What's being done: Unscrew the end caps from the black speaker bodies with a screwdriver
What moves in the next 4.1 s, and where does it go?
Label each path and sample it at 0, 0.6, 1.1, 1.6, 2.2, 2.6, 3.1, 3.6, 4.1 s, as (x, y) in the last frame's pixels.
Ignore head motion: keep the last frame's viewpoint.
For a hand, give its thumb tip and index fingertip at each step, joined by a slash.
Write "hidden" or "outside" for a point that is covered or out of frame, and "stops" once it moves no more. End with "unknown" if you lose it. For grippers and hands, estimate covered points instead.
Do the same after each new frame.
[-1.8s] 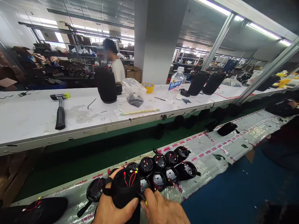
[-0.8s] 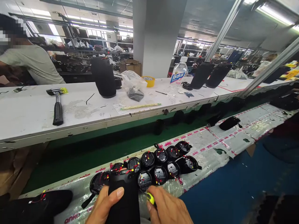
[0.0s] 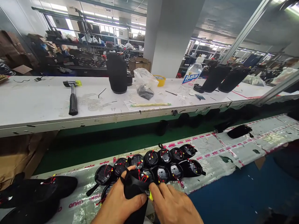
black cylindrical speaker body: (135, 197) (135, 196) (135, 198) (134, 201) (134, 203) (137, 203) (136, 203) stops
yellow and black screwdriver: (150, 195) (176, 183) hidden hidden (153, 202) (155, 206) (161, 197) (154, 205) (155, 211)
left hand: (142, 194)/(138, 168) (136, 188)/(137, 168) unknown
right hand: (160, 196)/(153, 191) (166, 184)/(164, 177) unknown

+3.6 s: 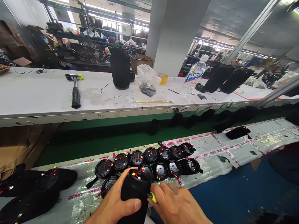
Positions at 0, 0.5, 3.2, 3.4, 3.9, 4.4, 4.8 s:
black cylindrical speaker body: (135, 196) (134, 196) hidden hidden (88, 197) stops
black cylindrical speaker body: hidden hidden (138, 144) (138, 162) (139, 184) (138, 189) (135, 194)
yellow and black screwdriver: (153, 198) (154, 203) (159, 138) (159, 158) (157, 189) (156, 196) (152, 203)
left hand: (140, 200)/(139, 168) (141, 202)/(135, 168) (107, 160)/(105, 147) (137, 165)/(145, 142) (145, 186)/(143, 159) (143, 196)/(144, 168) (137, 201)/(134, 169)
right hand: (153, 195)/(155, 196) (166, 199)/(156, 194) (153, 142)/(153, 141) (151, 168)/(151, 160) (153, 188)/(157, 186) (153, 193)/(157, 194) (160, 199)/(155, 201)

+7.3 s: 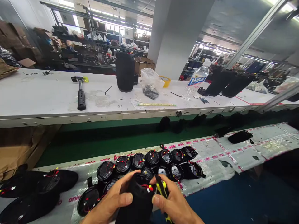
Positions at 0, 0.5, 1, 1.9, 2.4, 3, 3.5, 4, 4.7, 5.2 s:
black cylindrical speaker body: (137, 200) (130, 197) (128, 197) (125, 197) (126, 201) (126, 198) (125, 197) (127, 201) (132, 202) (130, 204)
yellow and black screwdriver: (162, 192) (163, 195) (145, 202) (137, 196) (145, 198) (142, 200) (140, 203) (147, 201) (149, 202) (196, 194)
left hand: (130, 195)/(140, 173) (133, 195)/(134, 168) (134, 196)/(127, 169) (132, 189)/(121, 171) (131, 187)/(124, 169) (134, 188)/(122, 168) (131, 191)/(119, 169) (131, 187)/(125, 168) (138, 198)/(134, 171) (134, 189)/(131, 168)
right hand: (151, 196)/(150, 184) (161, 193)/(157, 184) (144, 199)/(145, 198) (145, 201)/(142, 198) (148, 201)/(146, 197) (145, 200)/(144, 197) (146, 203)/(143, 199) (150, 203)/(150, 202) (162, 204)/(152, 198) (184, 193)/(179, 187)

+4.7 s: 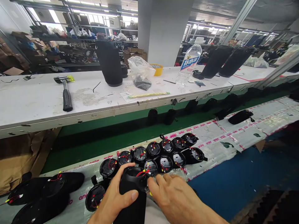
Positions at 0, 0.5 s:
yellow and black screwdriver: (150, 192) (195, 179)
left hand: (137, 191)/(133, 165) (133, 183)/(131, 163)
right hand: (163, 192)/(153, 189) (183, 180)/(178, 175)

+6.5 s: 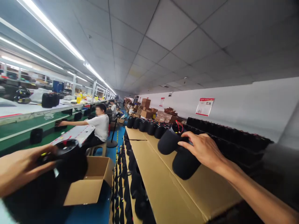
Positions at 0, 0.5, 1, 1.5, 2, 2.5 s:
pair of black speaker bodies: (179, 152) (179, 146) (167, 138) (157, 133) (155, 133) (163, 133)
pair of black speaker bodies: hidden (130, 127) (142, 128) (142, 129) (143, 129) (147, 129)
right hand: (180, 141)/(182, 137) (179, 136)/(181, 135) (169, 130)/(171, 129) (157, 127)/(159, 125) (156, 127)/(159, 126) (163, 126)/(165, 125)

